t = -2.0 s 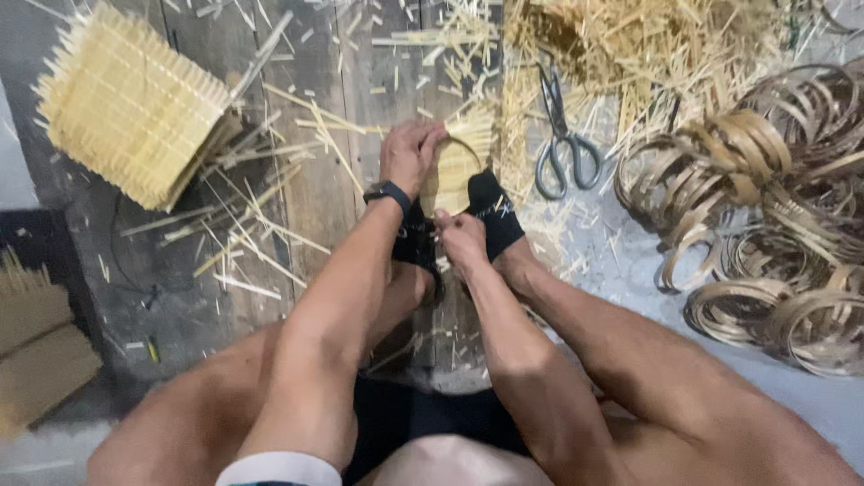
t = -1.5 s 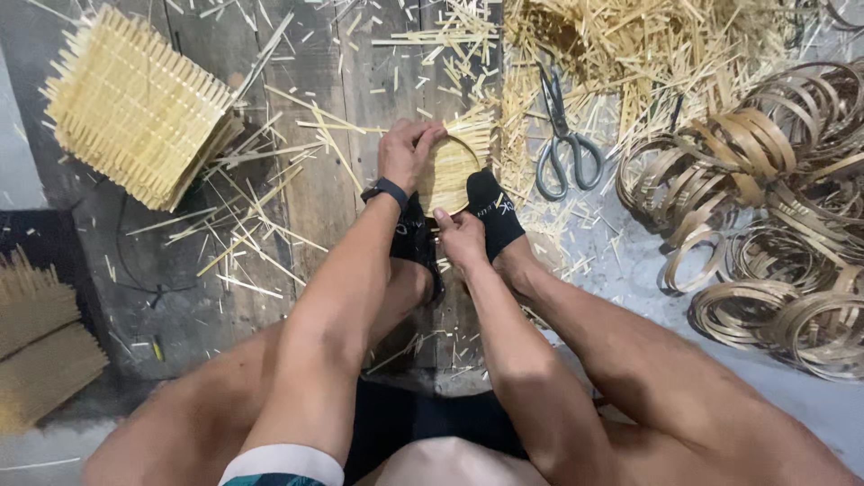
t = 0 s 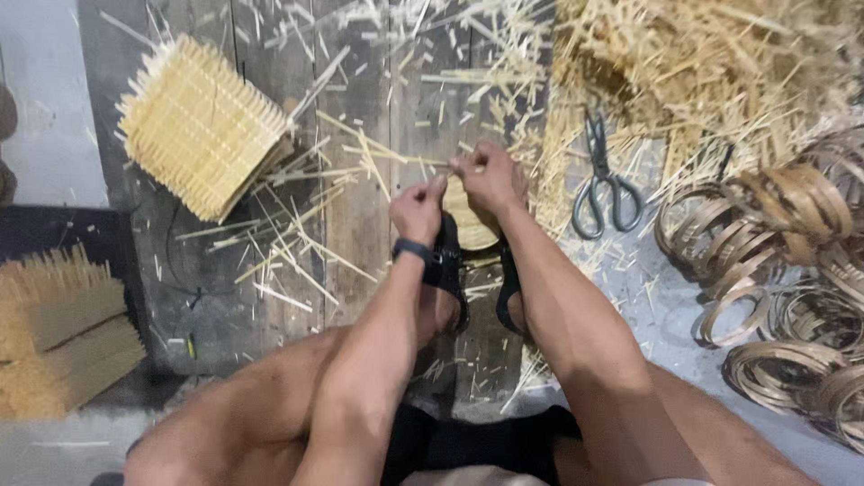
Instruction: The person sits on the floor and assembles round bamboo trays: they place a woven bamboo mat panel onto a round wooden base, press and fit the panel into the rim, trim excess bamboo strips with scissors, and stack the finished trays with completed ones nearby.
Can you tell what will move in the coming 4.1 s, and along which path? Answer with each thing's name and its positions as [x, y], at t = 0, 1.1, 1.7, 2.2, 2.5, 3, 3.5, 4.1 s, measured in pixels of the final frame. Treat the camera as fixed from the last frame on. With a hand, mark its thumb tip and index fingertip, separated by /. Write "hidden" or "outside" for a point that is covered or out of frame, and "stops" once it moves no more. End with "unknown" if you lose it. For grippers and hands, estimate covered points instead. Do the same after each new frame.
large metal scissors: [602, 178] [599, 169] [584, 225] [556, 223] [557, 216] [548, 202] [534, 201] [535, 199]
woven bamboo tray with rim: [473, 213] [472, 195] [478, 193] [477, 196] [484, 201] [478, 204] [480, 209] [466, 199]
left hand: [443, 177]/[437, 186] [496, 210]/[455, 172] [486, 217]/[468, 170] [488, 224]/[474, 182] [483, 236]/[486, 191] [479, 221]/[464, 176] [469, 228]/[484, 189] [476, 224]/[477, 187]
right hand: [453, 167]/[474, 174] [584, 207]/[620, 179] [552, 234]/[548, 253] [552, 244]/[582, 228] [569, 233]/[588, 219] [555, 225]/[585, 206] [546, 223]/[573, 201] [554, 219]/[572, 204]

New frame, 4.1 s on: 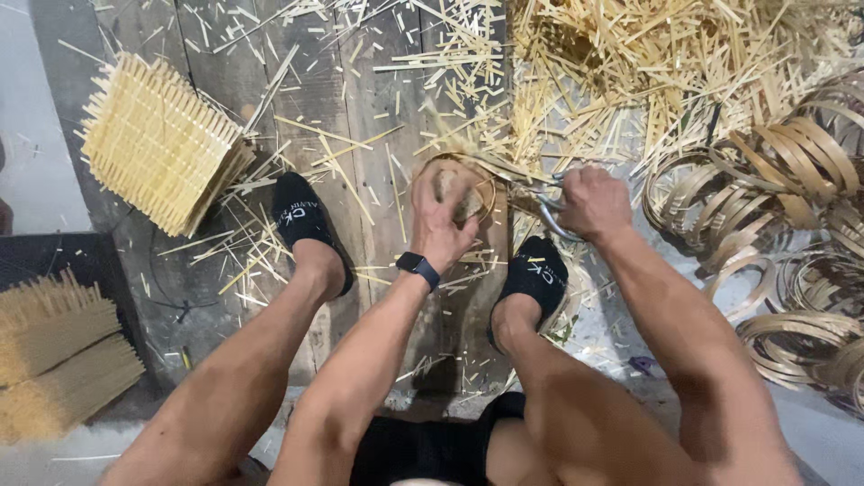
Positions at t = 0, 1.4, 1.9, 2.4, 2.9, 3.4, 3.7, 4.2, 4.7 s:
large metal scissors: [535, 186] [536, 186] [568, 159] [585, 151] stops
round wooden base with block handle: [459, 193] [462, 197] [459, 197] [470, 227] [459, 221] [461, 228] [457, 224] [481, 208] [501, 212]
woven bamboo tray with rim: [459, 194] [462, 197] [458, 196] [472, 213] [461, 223] [461, 228] [454, 223] [471, 205] [444, 204]
left hand: [473, 219]/[469, 181] [475, 225]/[478, 186] [465, 218]/[457, 183] [455, 198]/[458, 184] [418, 203]/[430, 205] [438, 237]/[439, 238] [425, 223]/[422, 207] [455, 177]/[458, 176] [425, 154]/[425, 159]
right hand: [557, 205]/[575, 188] [557, 198]/[572, 182] [568, 189]/[588, 175] [497, 205]/[497, 192] [501, 217]/[494, 218] [490, 233]/[494, 240] [490, 228]/[502, 219] [467, 222]/[479, 208] [508, 222]/[500, 212]

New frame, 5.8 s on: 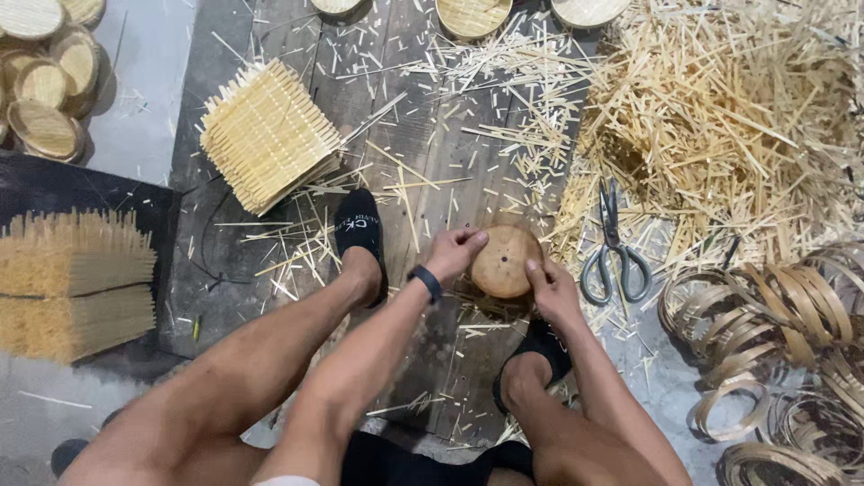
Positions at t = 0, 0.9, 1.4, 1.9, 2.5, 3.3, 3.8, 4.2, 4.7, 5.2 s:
woven bamboo mat panel: [267, 135] [283, 79] [501, 252] [494, 251] stops
bamboo rim ring: [732, 410] [732, 410] [732, 410] [732, 410] [729, 415] [849, 329] [652, 267] [579, 247] [529, 343] [510, 248]
left hand: [489, 234]/[487, 232] [285, 102]/[282, 104] [488, 290]/[483, 267] [449, 245]/[444, 243] [392, 212]/[383, 203] [472, 214]/[463, 187] [580, 272]/[588, 248] [552, 222]/[522, 260] [494, 174]/[501, 257] [481, 169]/[498, 196]
right hand: [530, 262]/[526, 263] [547, 270]/[534, 281] [529, 266]/[536, 263] [517, 264]/[526, 259] [691, 407]/[701, 411] [787, 352]/[780, 341] [641, 291]/[703, 242] [587, 249]/[598, 238] [515, 273]/[517, 256] [578, 199]/[557, 205]

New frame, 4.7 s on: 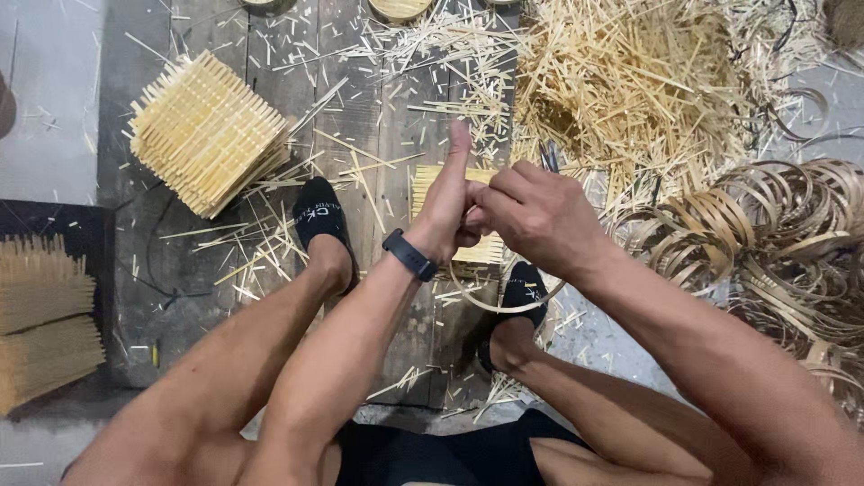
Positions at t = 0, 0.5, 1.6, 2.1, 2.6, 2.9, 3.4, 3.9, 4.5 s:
bamboo rim ring: [502, 263] [471, 188] [453, 220] [444, 225] [444, 226] [447, 225] [449, 230] [453, 235] [450, 237]
left hand: [446, 125]/[463, 203] [432, 127]/[452, 149] [420, 208]/[412, 201] [410, 215]/[403, 209] [411, 218]/[403, 211] [413, 217]/[405, 210] [430, 197]/[427, 188] [454, 194]/[452, 196] [455, 191]/[450, 196]
right hand: [480, 210]/[479, 192] [523, 133]/[505, 147] [487, 214]/[494, 210] [478, 222]/[485, 218] [478, 223]/[485, 218] [479, 221]/[484, 217] [487, 231]/[483, 245] [439, 267]/[436, 285] [475, 216]/[487, 215]

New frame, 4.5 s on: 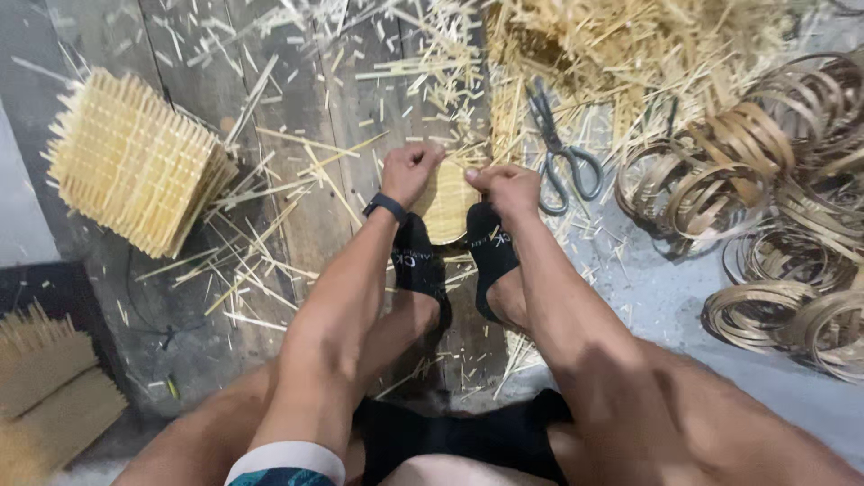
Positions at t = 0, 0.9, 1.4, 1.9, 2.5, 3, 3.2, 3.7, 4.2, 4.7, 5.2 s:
large metal scissors: [556, 149] [556, 149] [550, 169] [503, 225] [518, 197] [514, 183] [515, 181] [509, 175] [506, 175] [507, 177] [513, 179]
round wooden base with block handle: hidden [429, 184] [442, 194] [439, 191] [443, 187] [438, 190] [441, 192] [446, 193] [448, 194] [440, 193] [439, 193]
bamboo rim ring: [447, 200] [428, 187] [442, 195] [438, 191] [443, 187] [438, 190] [439, 192] [445, 193] [446, 194] [440, 193] [439, 193]
left hand: [443, 147]/[438, 153] [445, 207]/[419, 179] [458, 208]/[455, 162] [459, 211]/[435, 179] [457, 216]/[451, 182] [450, 221]/[454, 180] [462, 207]/[425, 168] [451, 214]/[441, 170] [446, 223]/[448, 174] [439, 230]/[449, 190] [449, 226]/[447, 175]
right hand: [470, 171]/[484, 167] [570, 186]/[585, 167] [535, 204]/[541, 187] [487, 238]/[497, 254] [536, 213]/[550, 199] [533, 197]/[543, 180] [531, 197]/[547, 181] [527, 197]/[547, 176] [532, 184]/[542, 169] [537, 189]/[547, 176] [525, 196]/[549, 184]

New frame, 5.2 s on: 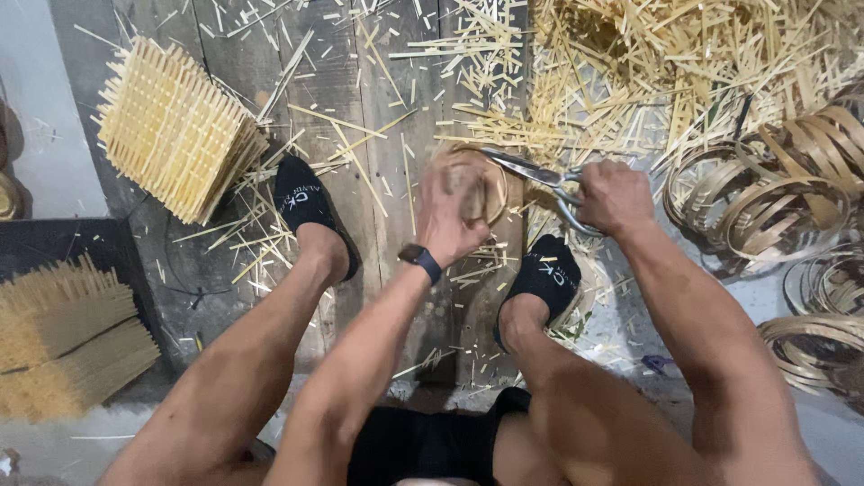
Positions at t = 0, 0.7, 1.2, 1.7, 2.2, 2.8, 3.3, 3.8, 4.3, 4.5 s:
large metal scissors: [551, 180] [541, 177] [540, 173] [605, 146] stops
round wooden base with block handle: [468, 188] [477, 190] [476, 186] [474, 190] [488, 217] [478, 198] [500, 196] [527, 206] [515, 209] [495, 193]
woven bamboo mat panel: [468, 188] [477, 190] [476, 186] [474, 190] [488, 212] [478, 199] [487, 194] [418, 153] hidden hidden
bamboo rim ring: [468, 188] [477, 190] [476, 186] [474, 190] [488, 210] [478, 199] [487, 194] [418, 153] hidden hidden
left hand: [476, 223]/[479, 169] [480, 211]/[481, 170] [487, 215]/[497, 176] [449, 154]/[445, 155] [472, 177]/[471, 168] [455, 216]/[458, 215] [473, 173]/[472, 169] [379, 93]/[387, 107] [432, 110]/[445, 140] [475, 176]/[477, 177]
right hand: [563, 197]/[592, 187] [558, 199]/[582, 175] [556, 197]/[582, 173] [586, 194]/[625, 164] [519, 193]/[520, 192] [510, 211]/[511, 220] [485, 216]/[489, 207] [542, 210]/[532, 214] [528, 214]/[516, 200] [540, 192]/[512, 185]

